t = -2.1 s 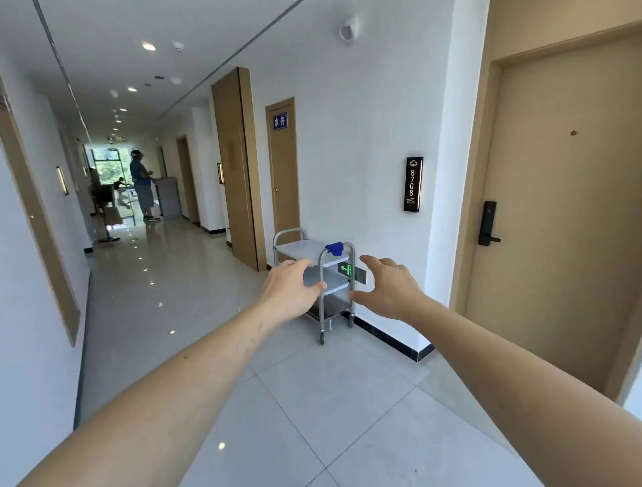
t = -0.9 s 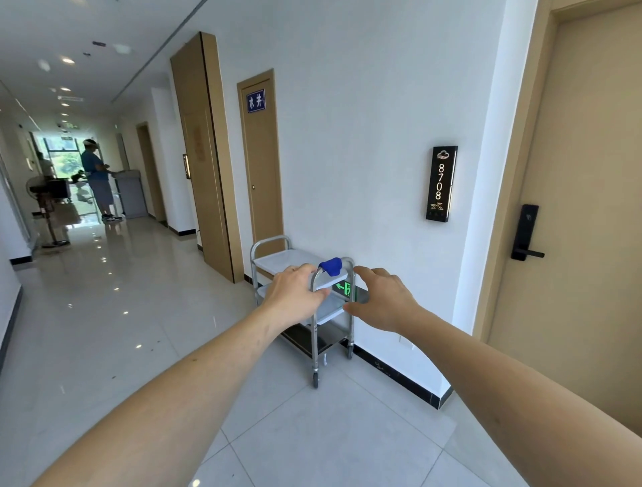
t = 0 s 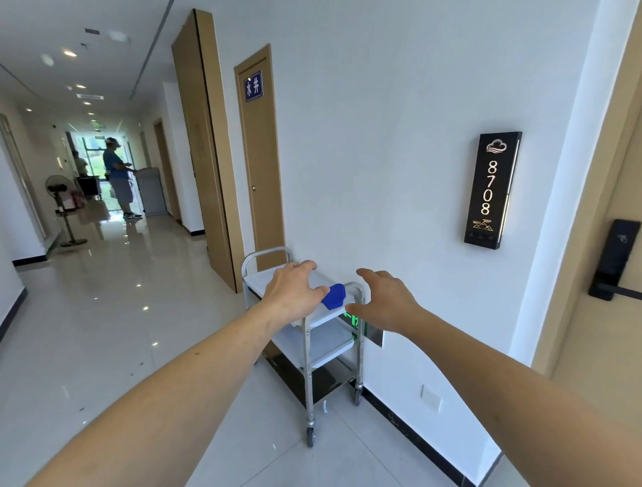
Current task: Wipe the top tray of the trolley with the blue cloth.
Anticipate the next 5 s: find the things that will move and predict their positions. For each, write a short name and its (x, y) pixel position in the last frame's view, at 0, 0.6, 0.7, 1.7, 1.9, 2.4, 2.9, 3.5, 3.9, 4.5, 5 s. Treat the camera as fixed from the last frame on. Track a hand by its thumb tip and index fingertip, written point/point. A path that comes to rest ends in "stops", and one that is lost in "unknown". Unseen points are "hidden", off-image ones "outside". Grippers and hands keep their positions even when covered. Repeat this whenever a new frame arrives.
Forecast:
blue cloth: (335, 296) (335, 296) (335, 296) (335, 296) (327, 296) (333, 299) (327, 296) (315, 267) (306, 268) (311, 278) (312, 290)
left hand: (327, 285)/(314, 261) (302, 238)/(297, 229) (303, 242)/(299, 233) (316, 272)/(310, 269) (315, 275)/(309, 273) (307, 283)/(301, 282) (306, 278)/(300, 278) (297, 258)/(293, 253) (284, 256)/(283, 252) (291, 263)/(293, 260) (293, 272)/(296, 270)
right hand: (347, 304)/(359, 269) (312, 252)/(324, 234) (312, 256)/(324, 239) (324, 283)/(329, 277) (317, 287)/(327, 281) (313, 296)/(320, 297) (321, 281)/(326, 286) (310, 254)/(314, 260) (299, 255)/(302, 261) (306, 263)/(306, 269) (306, 273)/(306, 279)

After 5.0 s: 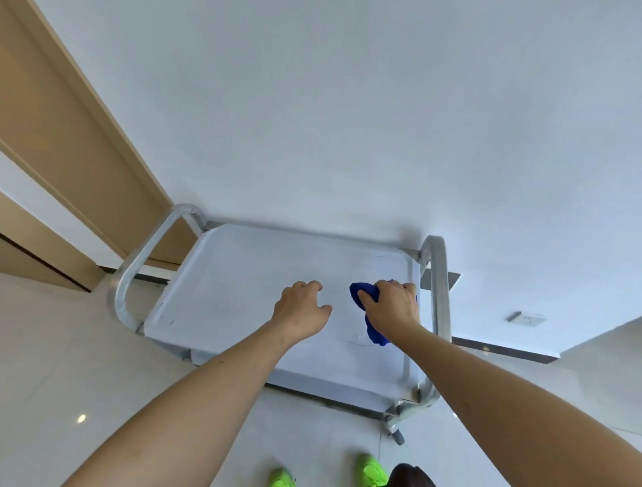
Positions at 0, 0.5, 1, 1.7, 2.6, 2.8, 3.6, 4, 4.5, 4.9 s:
blue cloth: (374, 305) (347, 329) (355, 345) (360, 351) (369, 269) (370, 261) (367, 329) (336, 361) (307, 344) (312, 296)
left hand: (328, 303)/(317, 284) (293, 318)/(290, 299) (309, 341)/(309, 323) (325, 351)/(322, 327) (327, 349)/(320, 333) (328, 349)/(321, 333) (319, 348)/(324, 326) (299, 337)/(303, 319) (267, 327)/(268, 318) (272, 301)/(272, 290)
right hand: (367, 290)/(376, 306) (334, 310)/(345, 326) (332, 351)/(348, 331) (332, 353)/(356, 337) (346, 267)/(365, 256) (347, 260)/(366, 248) (341, 325)/(364, 312) (306, 356)/(333, 339) (280, 338)/(300, 318) (287, 291)/(305, 276)

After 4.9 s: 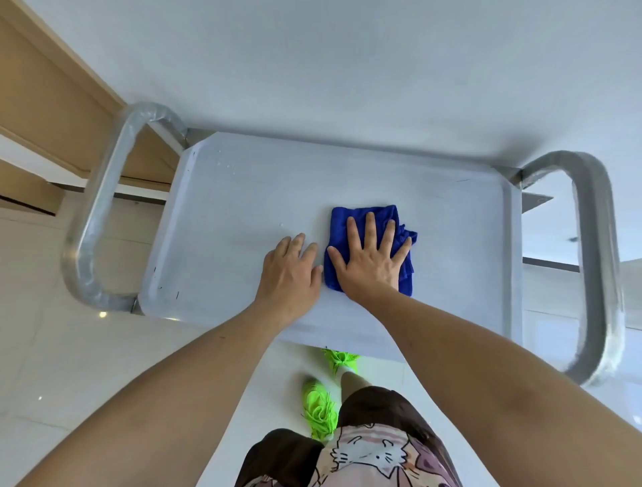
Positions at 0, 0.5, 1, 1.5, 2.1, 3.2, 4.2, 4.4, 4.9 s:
blue cloth: (369, 250) (362, 191) (346, 255) (283, 319) (283, 248) (271, 274) (191, 291) (199, 260) (218, 171)
left hand: (318, 264)/(311, 244) (305, 249)/(298, 228) (272, 279)/(268, 253) (235, 323)/(234, 287) (233, 305)/(223, 296) (205, 308)/(210, 287) (124, 196)/(110, 148) (145, 183)/(121, 129) (146, 179)/(123, 131)
right hand: (334, 246)/(354, 218) (328, 187)/(351, 166) (311, 250)/(341, 227) (245, 316)/(280, 287) (247, 243)/(273, 217) (235, 267)/(264, 240) (151, 287)/(178, 254) (159, 254)/(186, 225) (180, 168)/(205, 146)

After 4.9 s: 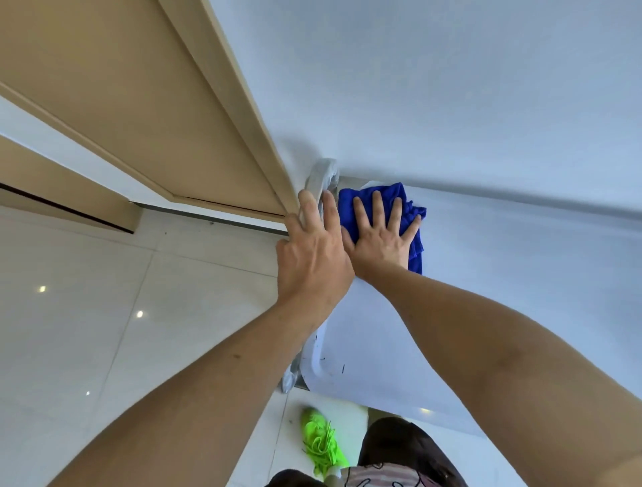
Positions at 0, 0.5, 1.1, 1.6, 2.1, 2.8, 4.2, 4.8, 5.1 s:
blue cloth: (380, 227) (382, 255) (376, 377) (375, 348) (385, 243) (452, 266) outside (547, 317) (452, 303)
left hand: (334, 249)/(318, 198) (338, 252)/(320, 197) (335, 308)/(328, 254) (352, 299)/(352, 252) (360, 279)/(370, 240) (414, 320)/(394, 273) (550, 334)/(523, 284) (455, 318)/(434, 283) (369, 320)/(346, 290)
right hand: (343, 225)/(361, 197) (348, 252)/(364, 223) (334, 378)/(352, 335) (335, 343)/(355, 302) (351, 247)/(365, 213) (420, 258)/(441, 230) outside (512, 301)/(541, 278) (417, 294)/(440, 265)

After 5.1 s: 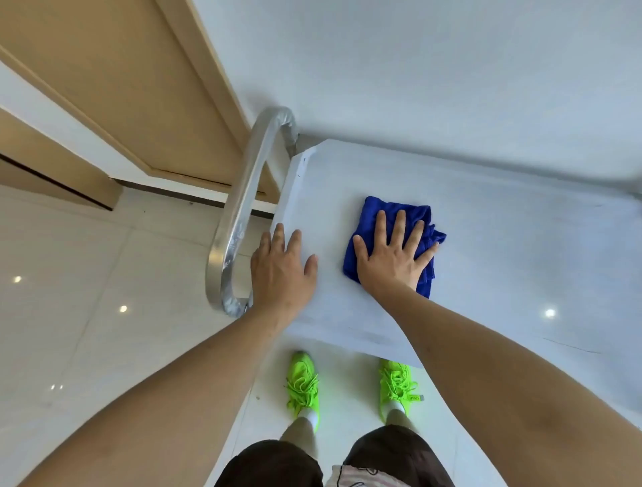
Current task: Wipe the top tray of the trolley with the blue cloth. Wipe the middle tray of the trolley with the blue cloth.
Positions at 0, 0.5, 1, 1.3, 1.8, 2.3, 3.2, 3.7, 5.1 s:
blue cloth: (393, 246) (314, 278) (397, 313) (516, 334) (638, 385) (530, 393) (359, 392) (341, 344) (337, 275)
left hand: (312, 253)/(293, 229) (286, 239)/(274, 221) (372, 273)/(357, 247) (455, 299)/(437, 269) (524, 344)/(506, 307) (395, 392)/(378, 349) (295, 415)/(276, 386) (310, 363)/(297, 337) (304, 293)/(303, 274)
right hand: (360, 235)/(385, 214) (279, 286)/(298, 243) (360, 310)/(375, 274) (481, 325)/(501, 293) (603, 364)/(633, 344) (506, 379)/(522, 366) (348, 388)/(351, 373) (325, 346)/(329, 331) (311, 270)/(321, 250)

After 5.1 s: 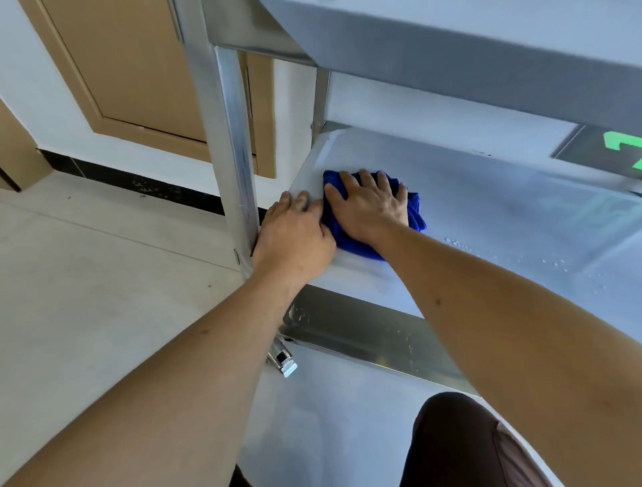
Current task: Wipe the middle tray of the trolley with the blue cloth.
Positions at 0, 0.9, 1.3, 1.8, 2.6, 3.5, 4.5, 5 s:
blue cloth: (370, 212) (362, 172) (374, 228) (439, 294) (456, 208) (461, 226) (571, 286) (539, 207)
left hand: (318, 220)/(317, 194) (315, 218)/(314, 198) (318, 207)/(309, 204) (357, 221)/(340, 221) (413, 236)/(405, 219) (414, 236)/(407, 217) (511, 252)/(497, 241) (514, 250)/(499, 242)
right hand: (331, 186)/(344, 175) (332, 152)/(345, 151) (337, 203)/(349, 195) (397, 267)/(413, 250) (433, 180)/(444, 177) (433, 201)/(445, 196) (542, 249)/(554, 241) (524, 183)/(534, 186)

